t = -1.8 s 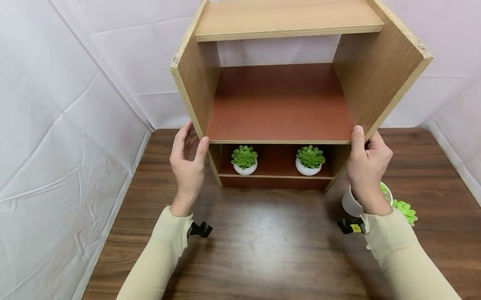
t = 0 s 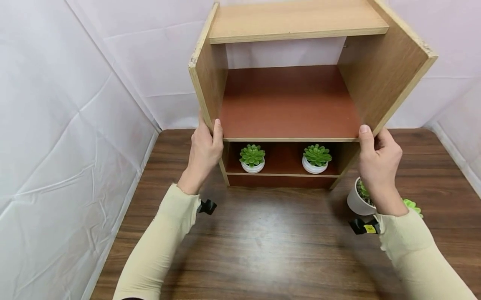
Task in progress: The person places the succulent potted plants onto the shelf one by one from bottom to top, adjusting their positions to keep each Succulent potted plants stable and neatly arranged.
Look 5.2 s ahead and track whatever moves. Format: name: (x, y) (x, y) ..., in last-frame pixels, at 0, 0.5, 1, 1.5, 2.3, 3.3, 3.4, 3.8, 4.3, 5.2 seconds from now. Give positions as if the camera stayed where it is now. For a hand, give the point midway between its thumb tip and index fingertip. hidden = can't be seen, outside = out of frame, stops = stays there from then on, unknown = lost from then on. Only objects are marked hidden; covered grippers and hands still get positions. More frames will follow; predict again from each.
right hand: (360, 127) (391, 138) (396, 150) (414, 171) (417, 199) (403, 210) (402, 209) (401, 209) (397, 209) (397, 212)

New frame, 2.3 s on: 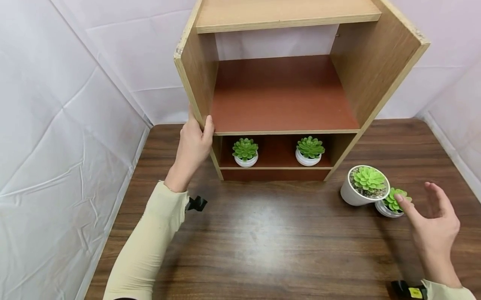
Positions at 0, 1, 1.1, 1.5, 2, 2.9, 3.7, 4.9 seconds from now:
succulent in small ribbed white pot: (393, 203) (393, 203) (393, 203) (395, 202) (395, 202) (395, 203) (407, 199) (410, 189)
right hand: (408, 188) (394, 199) (393, 198) (393, 198) (389, 199) (388, 201) (401, 200) (404, 188)

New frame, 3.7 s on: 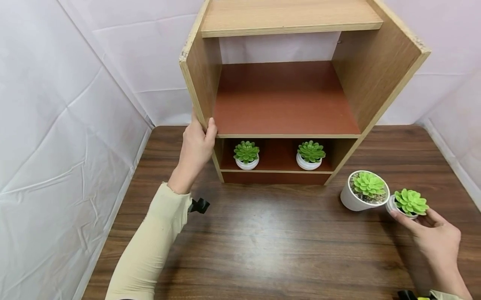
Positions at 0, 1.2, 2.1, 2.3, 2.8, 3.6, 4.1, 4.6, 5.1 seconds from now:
succulent in small ribbed white pot: (407, 205) (411, 194) (391, 185) (384, 182) (370, 178) (349, 171) (337, 166) (328, 159) (315, 152)
right hand: (401, 206) (404, 194) (384, 185) (377, 184) (365, 181) (345, 176) (333, 169) (325, 162) (314, 156)

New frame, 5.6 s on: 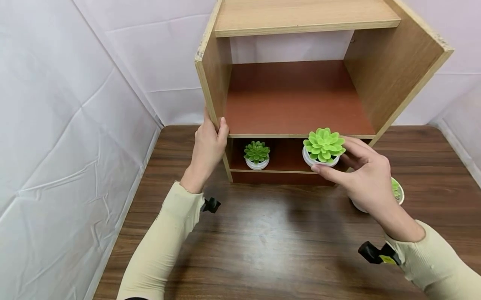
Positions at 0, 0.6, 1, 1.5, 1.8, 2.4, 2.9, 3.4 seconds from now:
succulent in small ribbed white pot: (322, 149) (307, 141) (294, 134) (284, 123) (281, 117) (269, 112) (259, 113) (257, 113)
right hand: (320, 154) (304, 146) (292, 140) (283, 130) (278, 124) (269, 119) (258, 118) (257, 118)

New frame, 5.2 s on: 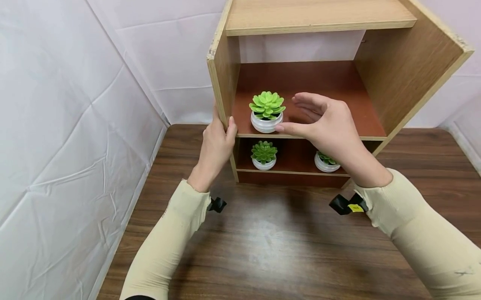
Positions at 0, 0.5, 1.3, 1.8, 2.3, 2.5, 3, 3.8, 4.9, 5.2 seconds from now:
right hand: (285, 115) (305, 122) (326, 134) (340, 145) (346, 153) (351, 154) (368, 161) (378, 172) (390, 181) (390, 185)

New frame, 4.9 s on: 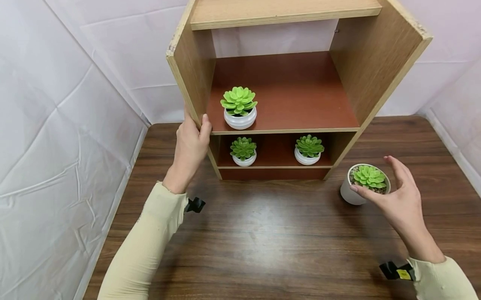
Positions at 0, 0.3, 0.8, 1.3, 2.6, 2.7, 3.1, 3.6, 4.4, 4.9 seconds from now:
succulent in tall white pot with pebbles: (365, 183) (365, 183) (365, 183) (366, 184) (366, 183) (366, 183) (365, 182) (369, 178) (375, 173) (369, 171)
right hand: (368, 170) (368, 174) (366, 178) (366, 180) (362, 183) (363, 183) (362, 183) (365, 179) (372, 174) (366, 171)

